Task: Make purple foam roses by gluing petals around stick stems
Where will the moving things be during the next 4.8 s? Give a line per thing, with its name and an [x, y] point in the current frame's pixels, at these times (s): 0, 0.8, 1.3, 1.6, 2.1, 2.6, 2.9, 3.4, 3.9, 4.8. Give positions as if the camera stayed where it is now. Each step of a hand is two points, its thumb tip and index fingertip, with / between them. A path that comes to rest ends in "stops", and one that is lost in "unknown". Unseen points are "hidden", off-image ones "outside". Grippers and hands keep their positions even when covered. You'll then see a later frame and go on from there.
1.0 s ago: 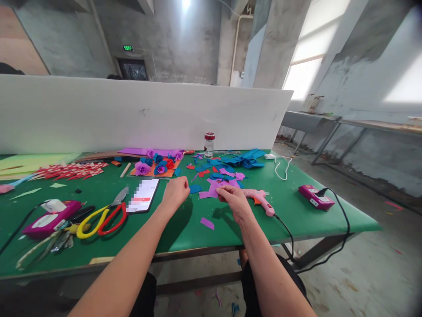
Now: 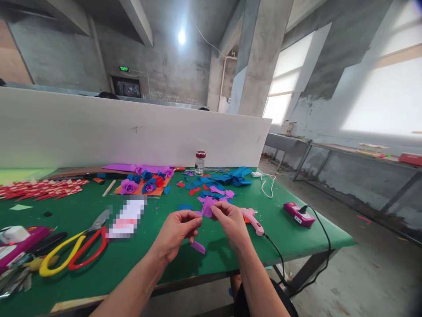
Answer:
purple foam petal: [208, 207] [208, 207] [206, 207] [207, 205] [202, 212] [195, 208] [194, 207] [195, 205] [193, 204] [189, 202]
thin wooden stick: [201, 214] hidden hidden hidden [202, 236] hidden hidden hidden hidden [190, 218]
left hand: [206, 219]/[202, 221] [207, 220]/[203, 222] [208, 220]/[202, 223] [205, 218]/[202, 217] [199, 217]/[201, 217] [196, 211]/[194, 210] [196, 210]/[194, 209] [197, 211]/[197, 209] [198, 210]/[195, 213] [192, 207]/[189, 212]
right hand: [211, 207]/[211, 213] [210, 206]/[211, 213] [206, 207]/[204, 213] [203, 212]/[204, 206] [197, 222]/[201, 205] [194, 221]/[197, 212] [194, 215]/[195, 215] [197, 215]/[199, 217] [195, 215]/[197, 220] [190, 222]/[193, 224]

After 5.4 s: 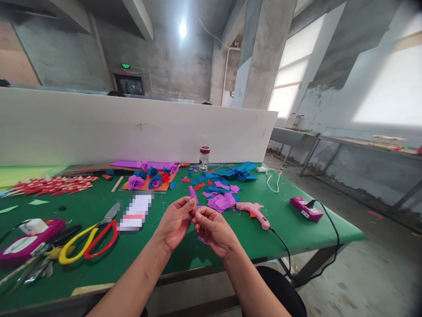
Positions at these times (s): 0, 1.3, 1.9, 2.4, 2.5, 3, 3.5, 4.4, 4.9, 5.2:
purple foam petal: [193, 195] [194, 195] [192, 195] [195, 194] [194, 195] [194, 197] [197, 203] [209, 205] [210, 211] [210, 210]
left hand: [198, 200]/[195, 206] [200, 203]/[194, 205] [201, 204]/[195, 204] [200, 204]/[201, 204] [201, 205]/[201, 208] [199, 209]/[193, 213] [205, 213]/[197, 215] [211, 219]/[211, 222] [213, 223]/[211, 227] [215, 223]/[213, 224]
right hand: [196, 215]/[197, 216] [197, 215]/[199, 217] [197, 215]/[199, 218] [198, 216]/[201, 217] [198, 217]/[200, 218] [198, 219]/[196, 221] [213, 207]/[211, 209] [209, 210]/[208, 211] [206, 214]/[209, 218] [208, 214]/[206, 216]

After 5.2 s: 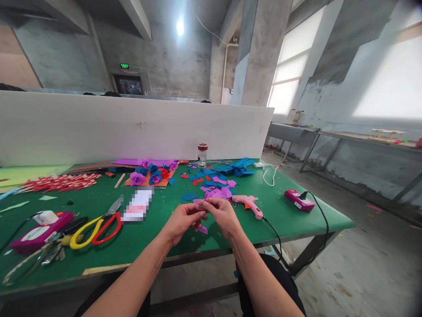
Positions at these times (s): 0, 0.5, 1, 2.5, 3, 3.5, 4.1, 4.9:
purple foam petal: [204, 201] [208, 196] [211, 201] [205, 197] [205, 195] [201, 193] [200, 202] [202, 201]
thin wooden stick: hidden hidden [207, 210] hidden [202, 204] [200, 204] hidden hidden
right hand: [202, 203]/[200, 206] [215, 193]/[211, 197] [212, 199]/[212, 199] [204, 201]/[205, 194] [217, 191]/[212, 196] [211, 196]/[208, 202] [201, 201]/[199, 203] [201, 202]/[200, 205]

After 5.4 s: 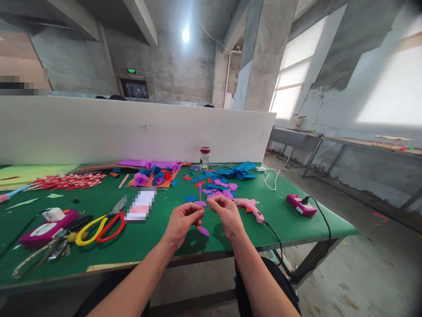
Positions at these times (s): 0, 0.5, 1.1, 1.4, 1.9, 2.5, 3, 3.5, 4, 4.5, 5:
purple foam petal: [200, 192] [204, 195] [193, 197] [193, 197] [191, 195] [194, 194] [194, 195] [192, 195] [192, 194] [195, 194] [196, 194]
left hand: [205, 211]/[203, 212] [202, 208]/[201, 208] [197, 203]/[197, 207] [199, 207]/[199, 209] [198, 205]/[196, 207] [197, 205]/[196, 203] [198, 206]/[198, 204] [198, 205]/[195, 208] [198, 204]/[195, 203] [199, 206]/[198, 204] [200, 206]/[198, 206]
right hand: [208, 199]/[209, 203] [202, 205]/[201, 207] [196, 214]/[197, 215] [196, 213]/[197, 215] [194, 214]/[196, 216] [196, 212]/[197, 215] stops

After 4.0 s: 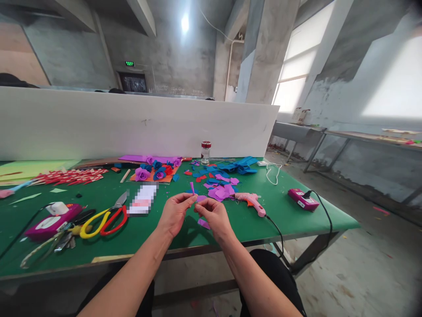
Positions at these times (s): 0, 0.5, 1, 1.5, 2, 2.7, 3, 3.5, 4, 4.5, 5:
purple foam petal: [193, 188] [196, 188] [197, 188] [194, 190] [212, 181] [193, 190] [192, 191] [194, 189] [193, 191] [198, 191] [189, 175]
thin wooden stick: hidden hidden hidden hidden [212, 194] hidden hidden hidden hidden hidden [183, 199]
left hand: [199, 198]/[196, 197] [201, 200]/[199, 198] [201, 200]/[199, 200] [200, 198]/[197, 201] [193, 199]/[190, 210] [202, 201]/[198, 198] [201, 199]/[198, 199] [198, 198]/[199, 199] [198, 198]/[197, 200] [201, 202]/[199, 202] [192, 184]/[188, 186]
right hand: [195, 205]/[197, 209] [197, 204]/[198, 206] [197, 205]/[199, 207] [196, 206]/[198, 209] [210, 195]/[210, 197] [200, 204]/[196, 206] [200, 205]/[196, 207] [197, 206]/[198, 209] [194, 210]/[195, 212] [194, 210]/[192, 214] [219, 201]/[218, 212]

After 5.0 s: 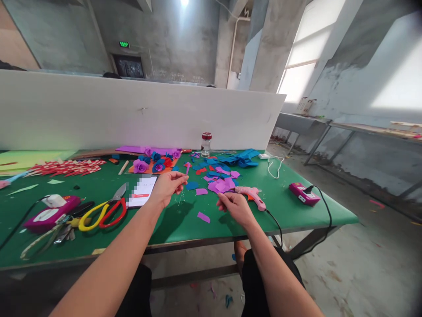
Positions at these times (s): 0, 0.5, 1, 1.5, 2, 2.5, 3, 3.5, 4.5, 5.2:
purple foam petal: [188, 168] [186, 183] [193, 174] [199, 184] [203, 185] [203, 185] stops
thin wooden stick: [181, 194] [176, 205] [189, 182] [195, 191] [199, 191] stops
purple foam petal: [202, 191] [199, 191] [202, 198] [205, 200] [205, 204] stops
pink hot glue gun: [253, 194] [253, 194] [253, 194] [253, 194] [253, 194] [253, 194] [253, 194] [255, 186] [223, 198] [222, 197]
left hand: [191, 178]/[187, 180] [190, 193]/[184, 192] [194, 182]/[192, 186] [205, 198]/[201, 201] [206, 201]/[202, 203] [205, 202]/[202, 203] [205, 202]/[202, 204] stops
right hand: [219, 196]/[217, 206] [204, 189]/[201, 189] [206, 202]/[204, 198] [210, 202]/[211, 202] [207, 206]/[207, 202] [210, 205]/[208, 203] [254, 199]/[261, 206] [257, 190]/[257, 192] [225, 206]/[227, 209] [224, 206]/[227, 208]

